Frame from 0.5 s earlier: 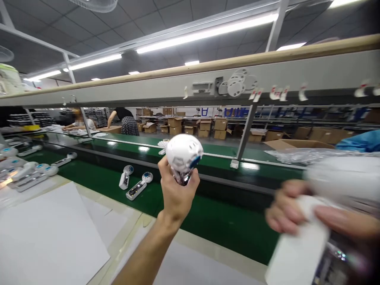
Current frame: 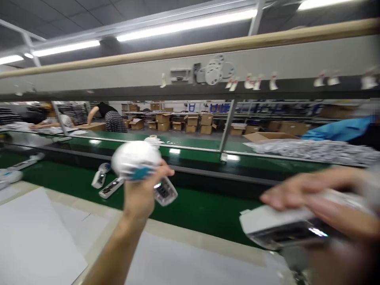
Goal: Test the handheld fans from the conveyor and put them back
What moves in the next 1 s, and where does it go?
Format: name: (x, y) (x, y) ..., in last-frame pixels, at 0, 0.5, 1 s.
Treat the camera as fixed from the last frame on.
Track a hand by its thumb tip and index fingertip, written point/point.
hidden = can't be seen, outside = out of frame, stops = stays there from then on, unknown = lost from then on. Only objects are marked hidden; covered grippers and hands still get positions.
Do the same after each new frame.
white handheld fan with blue center: (144, 170) (137, 177) (179, 192)
white handheld fan with blue center: hidden (232, 175) (217, 193)
left hand: (167, 162)/(160, 165) (182, 175)/(172, 172) (187, 186)/(183, 183)

